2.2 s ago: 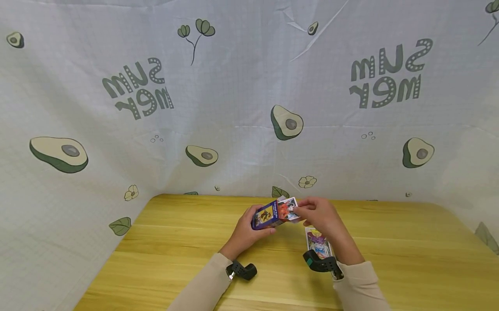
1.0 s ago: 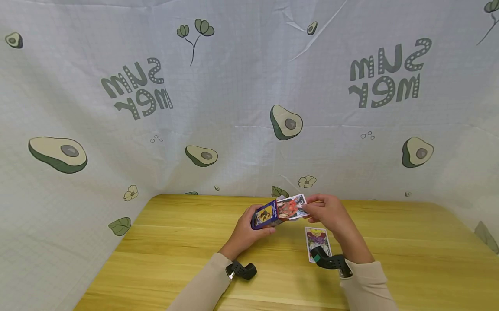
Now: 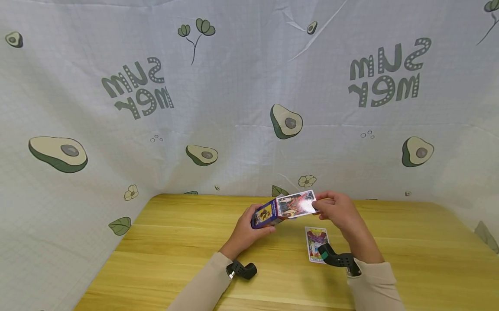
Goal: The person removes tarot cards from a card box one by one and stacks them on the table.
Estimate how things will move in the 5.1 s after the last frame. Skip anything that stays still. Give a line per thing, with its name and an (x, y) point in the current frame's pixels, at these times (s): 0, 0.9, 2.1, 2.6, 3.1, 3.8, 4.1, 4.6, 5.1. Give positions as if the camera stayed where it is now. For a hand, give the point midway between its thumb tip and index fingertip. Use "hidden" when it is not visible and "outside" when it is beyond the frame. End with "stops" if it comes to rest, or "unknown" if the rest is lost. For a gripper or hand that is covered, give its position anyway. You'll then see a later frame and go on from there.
tarot card with red-robed figure: (296, 205) (302, 201) (318, 212) (323, 217) (324, 226) (325, 233) (326, 239) (322, 241) (321, 241)
right hand: (323, 202) (329, 200) (339, 201) (339, 204) (338, 211) (339, 219) (339, 224) (337, 227) (336, 228)

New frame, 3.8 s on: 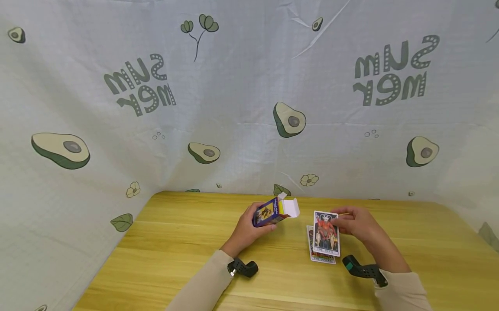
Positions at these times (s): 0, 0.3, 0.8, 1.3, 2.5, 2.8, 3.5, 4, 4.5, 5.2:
tarot card with red-robed figure: (327, 233) (328, 238) (324, 241) (323, 241) (321, 243) (321, 243) (321, 244) stops
right hand: (341, 219) (341, 224) (339, 226) (338, 228) (337, 230) (336, 230) (335, 231) (335, 232) (335, 232) (335, 225)

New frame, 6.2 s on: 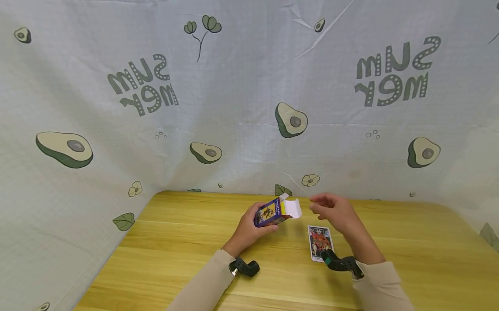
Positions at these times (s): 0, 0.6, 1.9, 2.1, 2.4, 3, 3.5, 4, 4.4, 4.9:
right hand: (320, 204) (310, 199) (298, 209) (297, 211) (296, 212) (297, 212) (298, 211) (301, 211) (302, 209) (305, 208)

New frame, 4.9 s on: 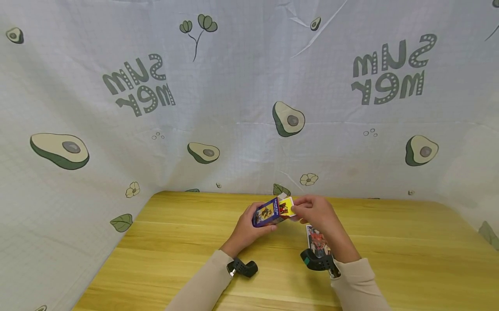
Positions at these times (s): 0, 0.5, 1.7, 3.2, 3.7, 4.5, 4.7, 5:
yellow tarot card with dark-robed figure: (286, 207) (287, 207) (293, 205) (304, 199) (306, 201) (314, 204) (315, 205) (319, 210)
right hand: (303, 208) (305, 207) (317, 203) (334, 197) (336, 199) (340, 197) stops

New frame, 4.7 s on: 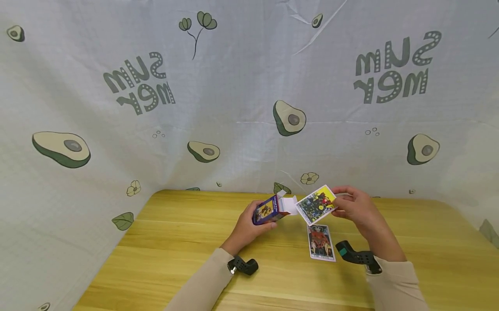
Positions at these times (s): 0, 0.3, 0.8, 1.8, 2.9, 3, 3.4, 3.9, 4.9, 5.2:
yellow tarot card with dark-robed figure: (317, 205) (320, 209) (324, 216) (326, 223) (325, 234) (325, 235) (323, 236) (322, 238) stops
right hand: (342, 197) (343, 199) (341, 202) (342, 208) (339, 220) (339, 220) (337, 221) (336, 223) (336, 226) (335, 227)

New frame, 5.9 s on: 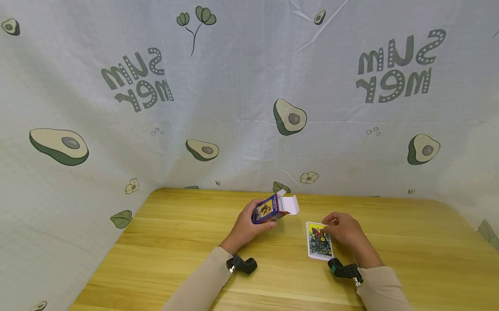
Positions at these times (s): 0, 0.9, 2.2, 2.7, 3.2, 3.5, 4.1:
right hand: (334, 228) (334, 227) (326, 215) (314, 207) (305, 205) (301, 208) (295, 212)

